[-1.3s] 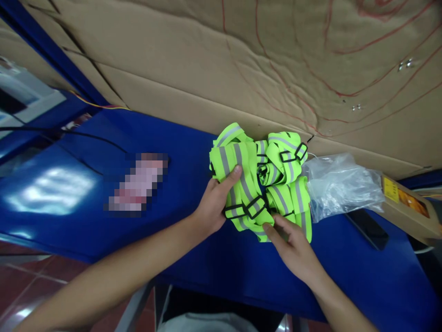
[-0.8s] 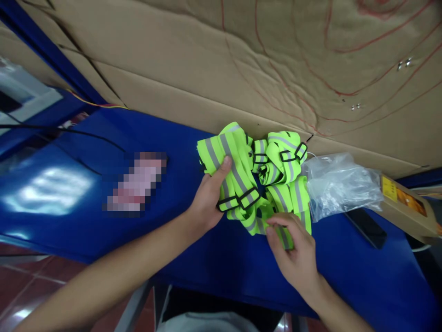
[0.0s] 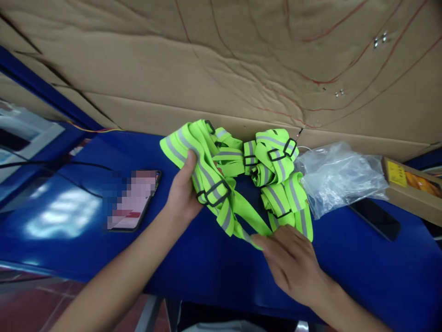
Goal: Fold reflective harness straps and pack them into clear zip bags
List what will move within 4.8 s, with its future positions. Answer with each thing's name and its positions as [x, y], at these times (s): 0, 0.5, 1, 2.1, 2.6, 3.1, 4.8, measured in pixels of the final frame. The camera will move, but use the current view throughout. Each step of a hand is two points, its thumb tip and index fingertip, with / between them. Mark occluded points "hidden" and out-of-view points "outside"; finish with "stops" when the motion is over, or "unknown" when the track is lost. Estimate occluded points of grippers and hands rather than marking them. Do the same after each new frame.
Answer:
neon green reflective harness: [206, 173] [222, 186] [231, 189] [227, 186] [222, 180] [209, 176] [231, 230]
left hand: [194, 148]/[213, 153] [219, 172]/[225, 167] [225, 177]/[237, 174] [218, 164]/[235, 162] [215, 163]/[230, 163] [201, 163]/[219, 173] unknown
right hand: [263, 243]/[251, 238] [248, 236]/[254, 228] [259, 219]/[264, 210] [275, 234]/[264, 238] [271, 247]/[261, 236] [274, 230]/[270, 232] [279, 248]/[268, 229]

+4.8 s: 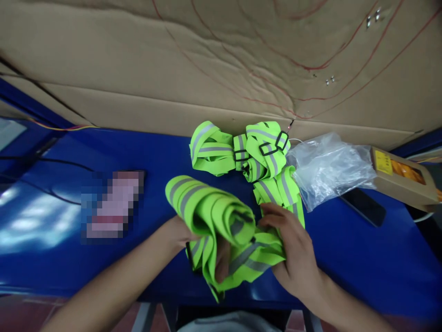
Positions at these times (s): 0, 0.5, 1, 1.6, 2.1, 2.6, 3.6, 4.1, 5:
neon green reflective harness: [221, 231] [206, 197] [209, 221] [252, 252] [247, 259] [252, 266] [266, 239] [260, 237] [260, 243]
right hand: [271, 244]/[260, 227] [260, 236]/[262, 227] [291, 278]/[291, 257] [270, 220]/[271, 216] [262, 230]/[252, 207] [263, 229]/[260, 203] [273, 209]/[273, 205] [245, 260]/[252, 202] [252, 243]/[253, 209]

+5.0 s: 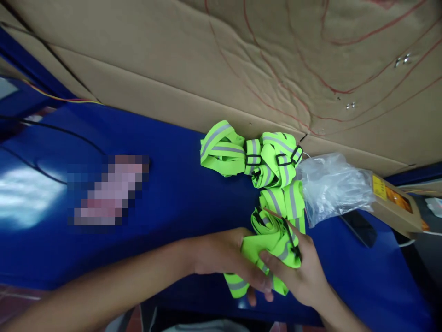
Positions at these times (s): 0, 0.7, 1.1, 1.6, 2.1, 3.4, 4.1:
neon green reflective harness: [269, 251] [280, 231] [285, 228] [282, 235] [269, 237] [270, 239] [268, 223]
clear zip bag: hidden hidden hidden hidden hidden [294, 193] [284, 197]
left hand: [276, 292]/[270, 282] [272, 241]/[261, 218] [270, 245]/[272, 206] [287, 273]/[273, 200] [285, 253]/[276, 216] [276, 261]/[271, 214] [274, 242]/[258, 214]
right hand: [259, 250]/[261, 215] [275, 231]/[271, 214] [273, 231]/[277, 212] [284, 247]/[269, 221] [294, 273]/[277, 209] [294, 238]/[277, 220] [276, 252]/[264, 244]

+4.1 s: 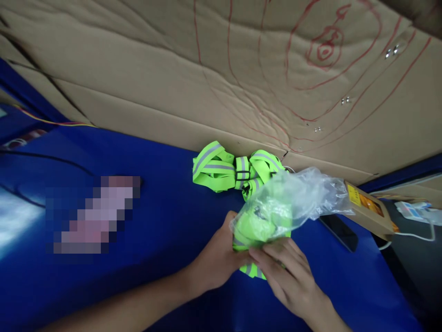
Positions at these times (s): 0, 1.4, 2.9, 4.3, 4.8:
neon green reflective harness: [258, 234] [254, 224] [263, 255] [209, 258] [208, 270]
clear zip bag: [271, 208] [250, 189] [263, 257] [216, 249] [218, 257]
left hand: [264, 252]/[249, 226] [259, 230]/[265, 226] [259, 259]/[265, 220] [225, 213]/[225, 226] [222, 215]/[227, 237]
right hand: [266, 263]/[255, 254] [276, 228]/[271, 224] [282, 252]/[277, 236] [252, 260]/[256, 250] [258, 257]/[265, 265]

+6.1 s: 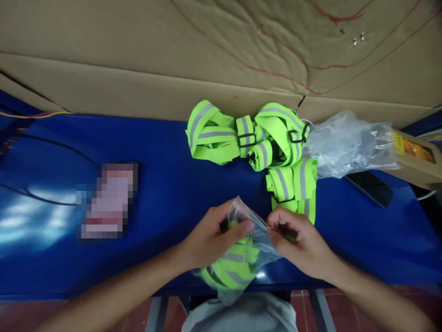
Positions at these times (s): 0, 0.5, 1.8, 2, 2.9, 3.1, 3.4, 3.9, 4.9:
neon green reflective harness: [231, 261] [233, 273] [230, 288] [230, 284] [233, 276] [236, 268] [232, 249] [228, 218] [143, 140]
clear zip bag: [238, 250] [243, 261] [246, 279] [243, 276] [241, 269] [240, 263] [235, 241] [231, 210] [136, 135]
left hand: [253, 222]/[248, 225] [260, 237]/[254, 237] [261, 257]/[259, 251] [253, 231]/[257, 233] [250, 227]/[251, 230] [250, 226]/[250, 229] [240, 209]/[236, 212] [234, 254]/[236, 192] [224, 163]/[218, 122]
right hand: [267, 232]/[273, 238] [265, 240]/[270, 243] [260, 245]/[266, 247] [261, 241]/[266, 244] [262, 235]/[254, 230] [262, 234]/[254, 227] [262, 226]/[259, 230] [283, 214]/[269, 202] [266, 208]/[258, 204]

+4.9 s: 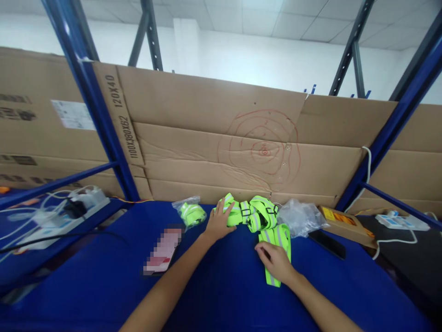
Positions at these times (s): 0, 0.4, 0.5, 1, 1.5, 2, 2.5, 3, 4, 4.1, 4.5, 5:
neon green reflective harness: [231, 211] [226, 213] [224, 222] [237, 241] [246, 250] [253, 255] [251, 262] [254, 263] [262, 263] [263, 269] [254, 258] [250, 263]
left hand: [234, 226]/[232, 204] [226, 212]/[225, 211] [222, 210]/[223, 215] [239, 223]/[241, 228] [248, 234]/[253, 240] [244, 251]/[249, 222] [251, 243]/[249, 227] [248, 231]/[251, 241] [254, 258]/[253, 232] [257, 273]/[260, 238] [251, 244]/[249, 242] [249, 235]/[247, 248]
right hand: [258, 249]/[255, 252] [245, 240]/[240, 236] [242, 239]/[238, 227] [240, 252]/[243, 223] [260, 258]/[247, 238] [257, 255]/[252, 238] [263, 239]/[261, 232] [262, 254]/[257, 230] [258, 242]/[255, 247] [258, 244]/[255, 247] [259, 244]/[258, 230] [254, 280]/[251, 241]

